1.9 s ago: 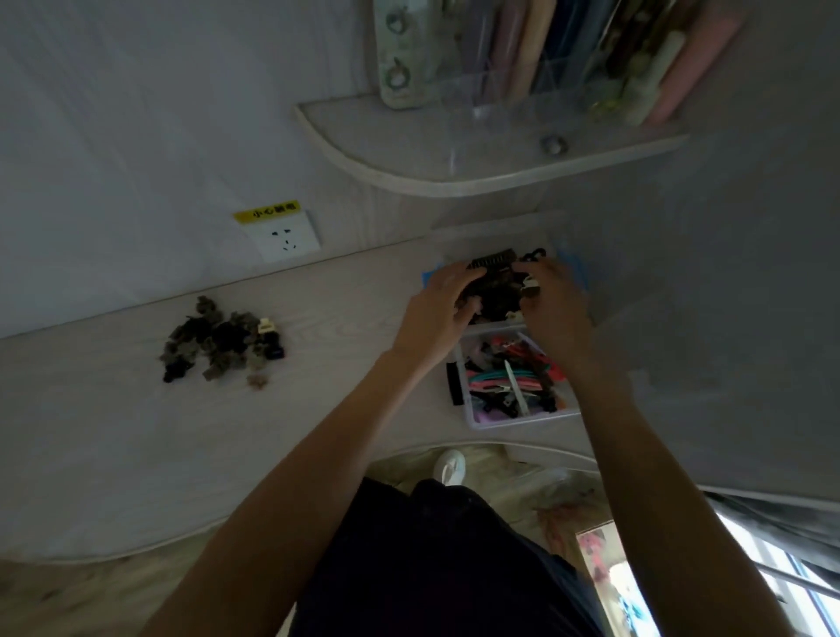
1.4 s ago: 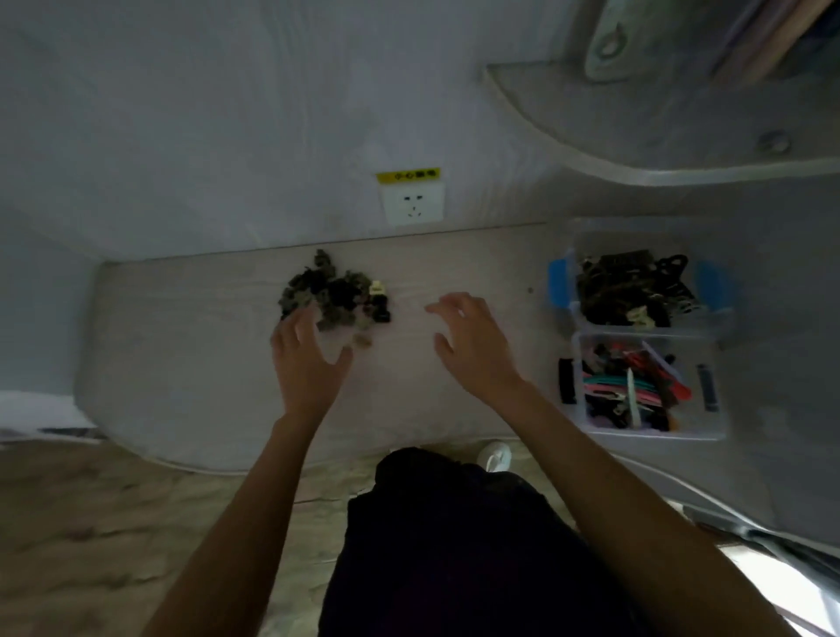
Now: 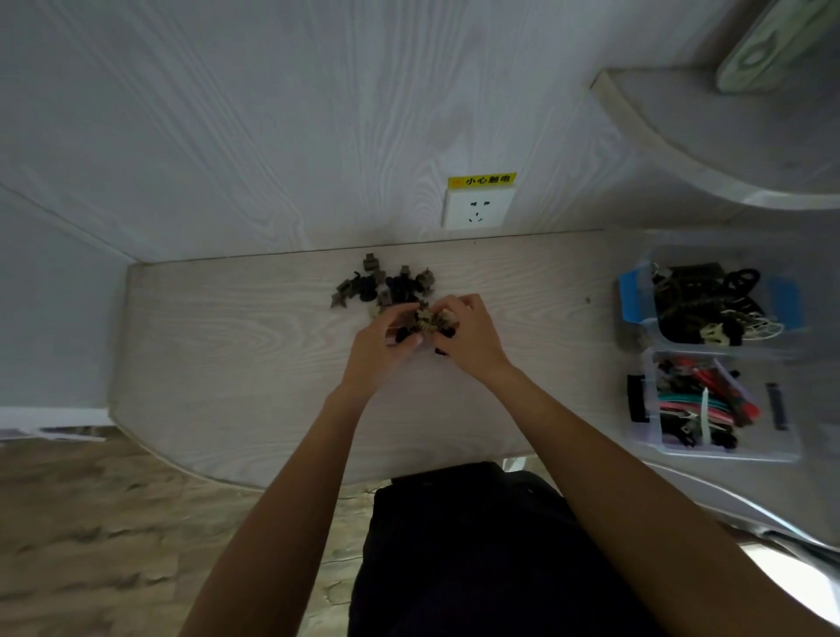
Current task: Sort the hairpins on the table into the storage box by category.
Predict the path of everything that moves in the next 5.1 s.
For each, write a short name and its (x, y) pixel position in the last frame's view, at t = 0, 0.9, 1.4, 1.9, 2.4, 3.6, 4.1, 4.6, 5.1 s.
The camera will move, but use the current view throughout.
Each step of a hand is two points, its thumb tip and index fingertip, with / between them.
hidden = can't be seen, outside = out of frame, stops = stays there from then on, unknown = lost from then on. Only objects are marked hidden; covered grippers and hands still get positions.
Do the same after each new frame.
bunch of small black, brown and cream claw clips: (423, 324) (733, 292) hidden hidden hidden hidden hidden hidden hidden
bunch of small black and brown claw clips: (394, 288) (394, 288) (394, 288) (394, 288) (404, 305) (473, 307) (740, 298) (746, 296) hidden
left hand: (422, 335)/(418, 307) (694, 296)/(713, 257) (605, 297)/(628, 267) (391, 334)/(336, 284) (399, 334)/(383, 290) (474, 316)/(463, 300) (716, 304)/(710, 280) (729, 295)/(744, 273) (418, 325)/(406, 286)
right hand: (431, 335)/(434, 313) (756, 295)/(768, 269) (663, 310)/(650, 299) (493, 340)/(518, 297) (402, 329)/(421, 290) (478, 326)/(485, 302) (755, 320)/(757, 297) (790, 306)/(794, 276) (505, 334)/(498, 298)

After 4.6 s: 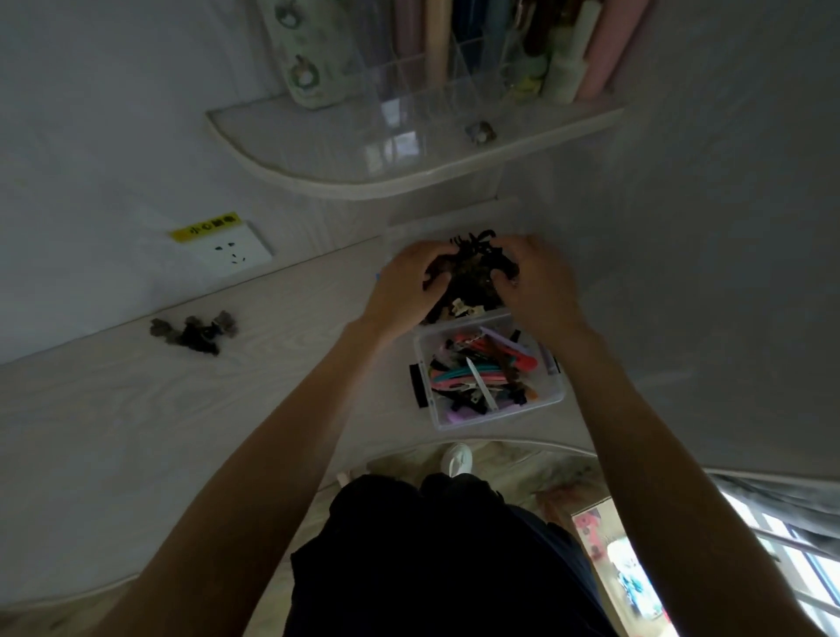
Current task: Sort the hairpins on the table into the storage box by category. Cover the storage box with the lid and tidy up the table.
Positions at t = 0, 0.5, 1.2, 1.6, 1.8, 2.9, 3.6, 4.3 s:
bunch of small black and grey claw clips: (194, 332) (194, 332) (197, 351) (191, 373) (192, 374) (462, 277) hidden hidden
left hand: (446, 271)/(456, 248) (199, 380)/(176, 346) (201, 366)/(188, 345) (193, 385)/(187, 363) (193, 385)/(187, 366) (451, 296)/(443, 261) (416, 314)/(386, 265) (418, 305)/(413, 273)
right hand: (496, 267)/(495, 239) (278, 364)/(269, 331) (205, 364)/(215, 332) (192, 390)/(196, 357) (205, 376)/(201, 358) (471, 282)/(481, 262) (411, 304)/(402, 283) (456, 243)/(452, 235)

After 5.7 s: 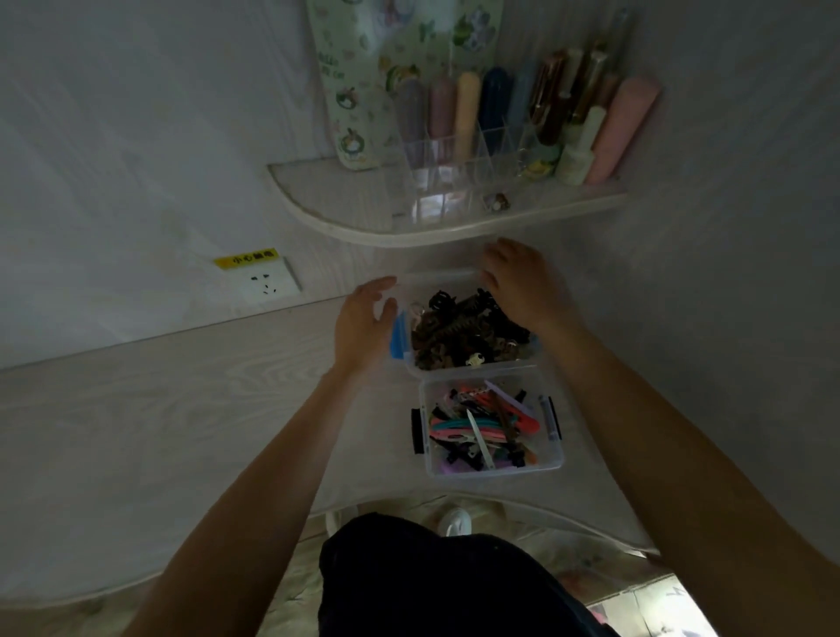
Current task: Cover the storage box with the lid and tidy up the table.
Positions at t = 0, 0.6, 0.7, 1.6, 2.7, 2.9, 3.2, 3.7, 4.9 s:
clear lid with blue handle: (444, 277) (469, 322) (470, 326) (464, 314) (452, 311) stops
clear storage box with black latches: (487, 426) (487, 426) (487, 426) (487, 426) (485, 429) (470, 436) (450, 458) (436, 453) (384, 454)
clear lid with bear sticker: hidden hidden hidden hidden (576, 408) (515, 422) (439, 439) (435, 434) (385, 437)
left hand: (389, 298)/(393, 277) (414, 327)/(393, 307) (416, 344)/(399, 318) (409, 326)/(391, 309) (433, 421)/(420, 410) (423, 425)/(412, 416) (370, 426)/(376, 427) (394, 455)/(373, 426) (326, 437)/(319, 415)
right hand: (486, 270)/(485, 260) (480, 368)/(482, 360) (488, 360)/(488, 356) (516, 321)/(541, 306) (617, 439)/(608, 395) (527, 445)/(519, 420) (412, 470)/(407, 444) (494, 443)/(500, 418) (441, 461)/(462, 418)

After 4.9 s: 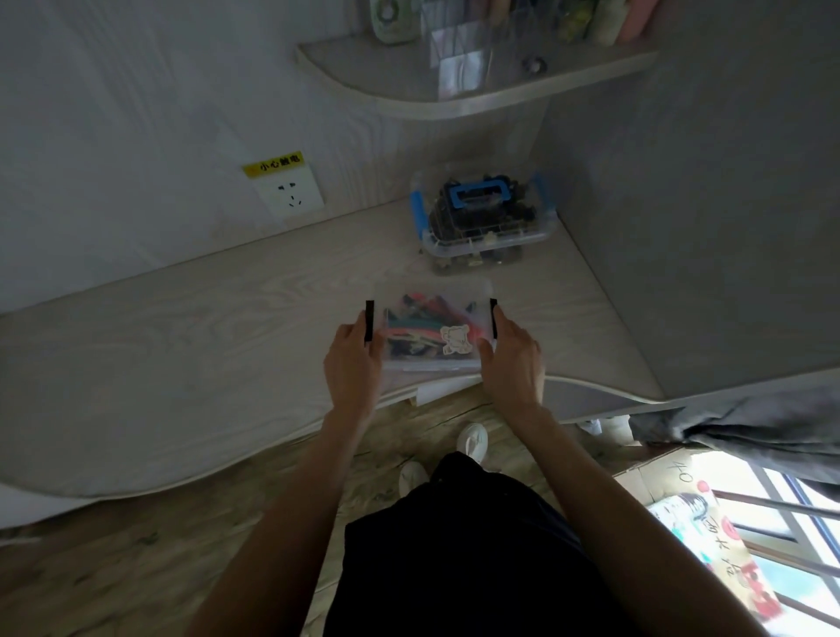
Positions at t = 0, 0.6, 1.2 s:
clear storage box with black latches: (430, 339) (448, 317) (485, 196)
clear lid with bear sticker: (430, 323) (448, 295) (488, 168)
left hand: (376, 327)/(364, 311) (388, 312)/(383, 279) (438, 188)/(436, 181)
right hand: (484, 337)/(501, 298) (517, 320)/(521, 287) (554, 195)/(554, 162)

